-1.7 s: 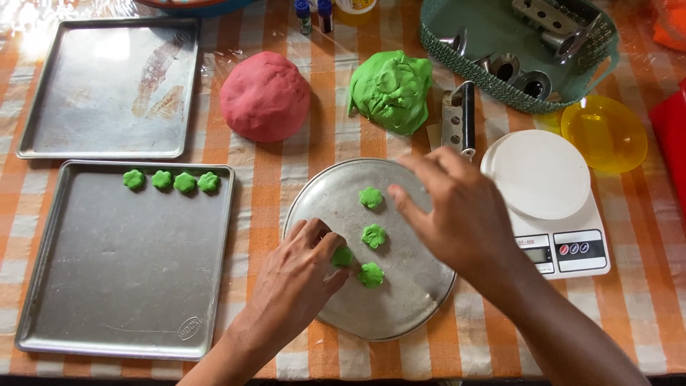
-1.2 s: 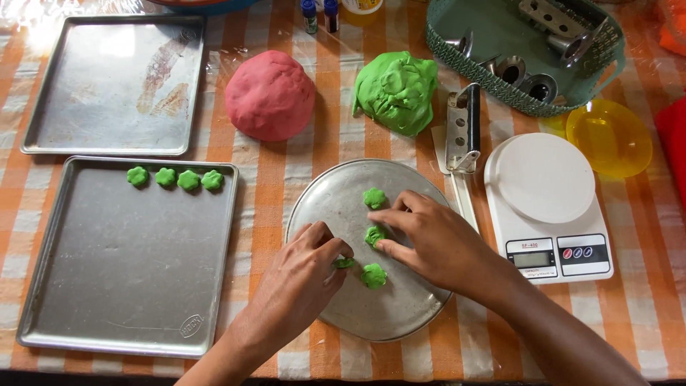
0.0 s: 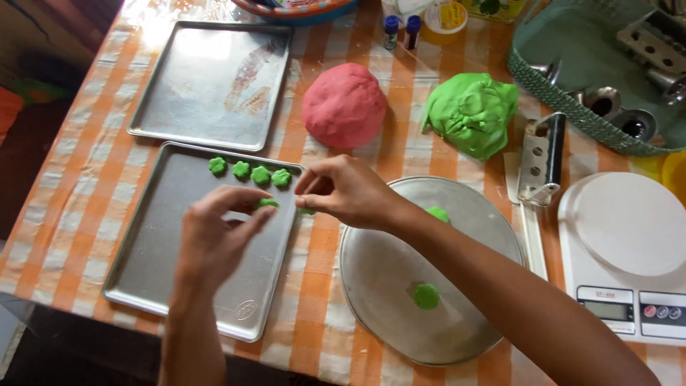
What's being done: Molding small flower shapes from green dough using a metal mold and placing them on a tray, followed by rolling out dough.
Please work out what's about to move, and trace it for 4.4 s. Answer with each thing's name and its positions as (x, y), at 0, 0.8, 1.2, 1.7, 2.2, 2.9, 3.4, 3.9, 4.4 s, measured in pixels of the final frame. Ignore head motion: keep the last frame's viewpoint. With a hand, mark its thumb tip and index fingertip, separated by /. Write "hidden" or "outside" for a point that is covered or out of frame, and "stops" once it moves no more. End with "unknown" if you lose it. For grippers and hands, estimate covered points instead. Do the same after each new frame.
green dough flower: (269, 203) (194, 161) stops
green dough flower: (305, 209) (205, 155) (210, 149) (209, 152) (154, 151) (165, 158) (170, 162) stops
green dough flower: (426, 295) (426, 295) (426, 295) (426, 295) (426, 295) (426, 295) (420, 290) (421, 298) (352, 238)
green dough flower: (436, 216) (436, 216) (436, 216) (436, 216) (436, 216) (436, 216) (430, 216) (433, 223) (371, 209)
left hand: (270, 211)/(269, 197) (193, 167)/(188, 154) (197, 164)/(194, 154) (218, 159)/(209, 140) (160, 150)/(152, 142) (215, 148)/(204, 141) (433, 299)/(421, 277) (426, 310)/(427, 290) (358, 248)/(361, 227)
right hand: (298, 206)/(294, 197) (203, 156)/(198, 146) (207, 150)/(203, 138) (221, 155)/(207, 144) (289, 216)/(280, 211) (443, 231)/(439, 220) (431, 223)/(424, 204) (428, 236)/(428, 224) (367, 217)/(362, 202)

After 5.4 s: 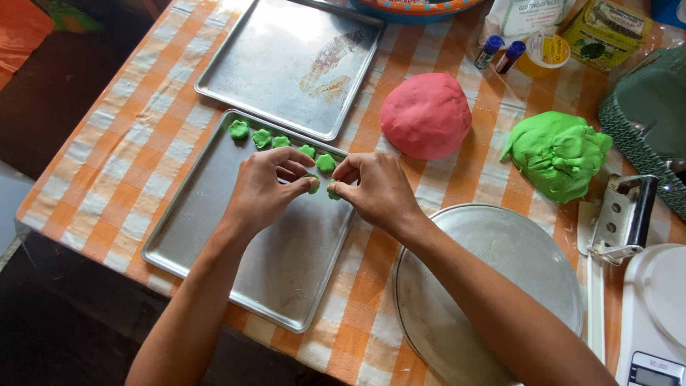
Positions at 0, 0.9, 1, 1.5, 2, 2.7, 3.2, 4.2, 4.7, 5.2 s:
metal mold with black handle: (623, 217) (623, 217) (623, 217) (623, 217) (623, 217) (623, 217) (630, 213) outside outside outside
left hand: (317, 182)/(315, 164) (316, 176)/(320, 168) (316, 178)/(318, 169) (361, 173)/(360, 166) (493, 251)/(493, 240) (561, 244)/(546, 246) (597, 273)/(571, 261) (600, 269)/(605, 279) (594, 266)/(621, 286) (601, 280)/(621, 291)
right hand: (333, 186)/(331, 176) (340, 189)/(337, 181) (341, 190)/(339, 180) (414, 175)/(410, 175) (541, 250)/(540, 260) (647, 221)/(673, 216) (632, 224)/(656, 209) outside outside (654, 352)/(649, 316)

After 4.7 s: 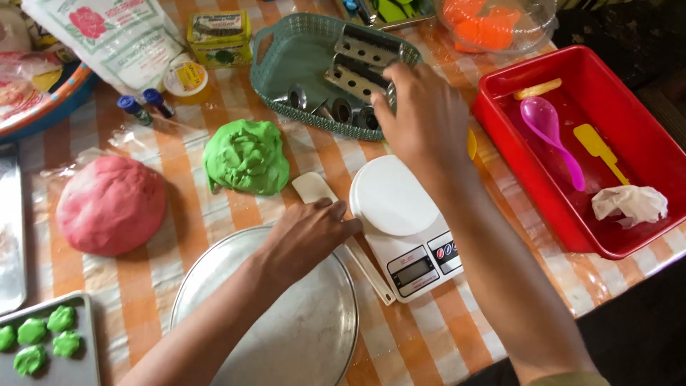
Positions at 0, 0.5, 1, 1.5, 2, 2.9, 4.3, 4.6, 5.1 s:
white spatula: (352, 247) (352, 247) (352, 232) (360, 252) (338, 288) (338, 299) (511, 248) (503, 270) (503, 270)
round metal plate: (264, 318) (264, 318) (264, 318) (266, 343) (239, 376) (227, 383) stops
large green dough lump: (245, 157) (245, 157) (245, 157) (245, 157) (245, 157) (245, 157) (251, 158) (252, 158) (261, 157)
left hand: (323, 229)/(344, 230) (337, 233)/(350, 232) (320, 224)/(332, 227) (290, 285)/(272, 247) (249, 314)/(236, 275) (305, 195)/(292, 173) (261, 172)/(229, 125) (279, 164)/(244, 133) (248, 157)/(241, 132)
right hand: (378, 94)/(389, 75) (382, 266)/(366, 241) (352, 267)/(366, 241) (374, 291)/(385, 282) (337, 334)/(339, 292) (412, 274)/(427, 251) (498, 241)/(503, 217) (339, 229)/(335, 211) (293, 175)/(291, 155)

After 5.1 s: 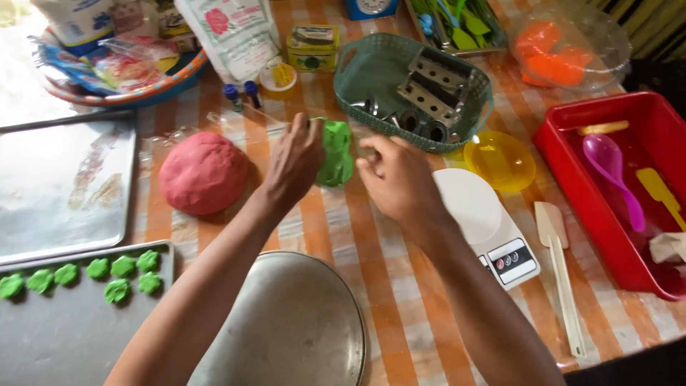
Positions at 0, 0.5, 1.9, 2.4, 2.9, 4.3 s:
white spatula: (561, 272) (562, 267) (340, 196) (337, 206) (415, 204) (452, 234)
white kitchen scale: (480, 227) (480, 227) (480, 227) (480, 227) (480, 227) (400, 250)
small green dough chunk: hidden hidden hidden (302, 199) (303, 188) (333, 246)
left hand: (316, 148)/(315, 126) (329, 150)/(309, 127) (302, 185)/(304, 184) (309, 205)/(305, 199) (320, 202)/(303, 176) (343, 260)/(345, 210)
right hand: (362, 165)/(361, 148) (560, 287)/(577, 275) (346, 209)/(337, 206) (346, 221)/(334, 204) (414, 214)/(410, 207) (448, 254)/(441, 254)

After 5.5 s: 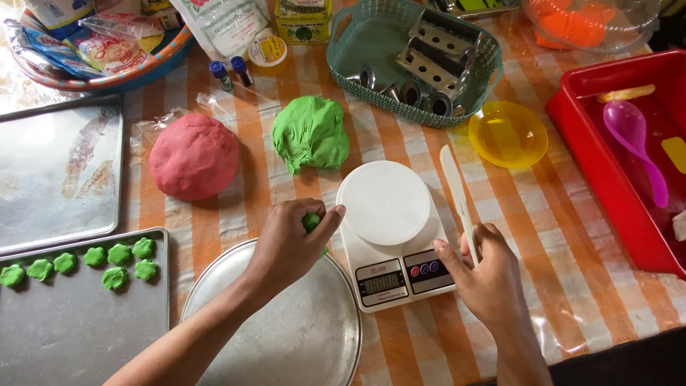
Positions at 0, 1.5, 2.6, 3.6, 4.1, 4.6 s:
white spatula: (466, 220) (441, 197) (416, 173) (459, 170) (454, 171) (479, 180)
small green dough chunk: (312, 223) (334, 199) (393, 200) (393, 209) stops
left hand: (342, 208)/(307, 238) (364, 205)/(353, 169) (398, 219)/(406, 185) (309, 215)/(296, 230) (307, 215)/(299, 228) (412, 233)/(396, 175)
right hand: (437, 242)/(469, 263) (402, 225)/(408, 234) (409, 174)/(409, 176) (453, 172)/(455, 156) (447, 173)/(452, 156) (452, 175)/(467, 166)

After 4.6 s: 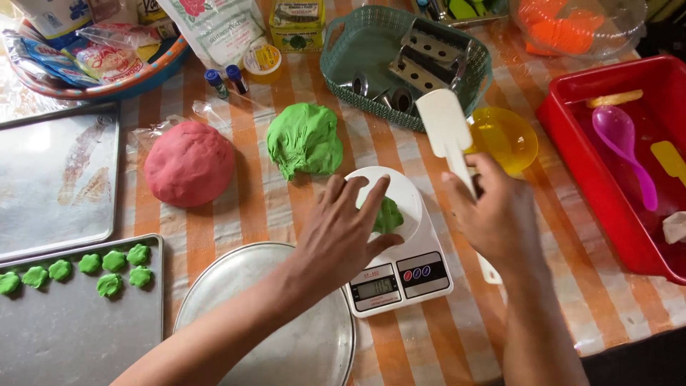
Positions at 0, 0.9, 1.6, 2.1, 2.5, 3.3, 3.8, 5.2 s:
white spatula: (466, 184) (430, 225) (529, 232) (496, 202) (416, 145) (405, 154) stops
white kitchen scale: (392, 240) (387, 239) (483, 249) stops
round metal plate: (264, 333) (264, 333) (264, 333) (264, 333) (264, 333) (264, 333) (278, 325) (257, 298)
small green dough chunk: (385, 216) (325, 239) (431, 263) (398, 254) (344, 263) (225, 352) hidden (202, 268)
left hand: (401, 236)/(386, 180) (339, 248)/(314, 236) (439, 286)/(418, 267) (414, 263)/(405, 261) (359, 270)/(359, 267) (256, 366)/(239, 308) outside/(195, 350) (158, 243)/(192, 129)
right hand: (439, 179)/(454, 170) (415, 232)/(433, 211) (513, 233)/(529, 218) (483, 208)/(487, 176) (405, 152)/(398, 131) (333, 323)/(325, 259) (285, 374)/(291, 294) (246, 278)/(230, 205)

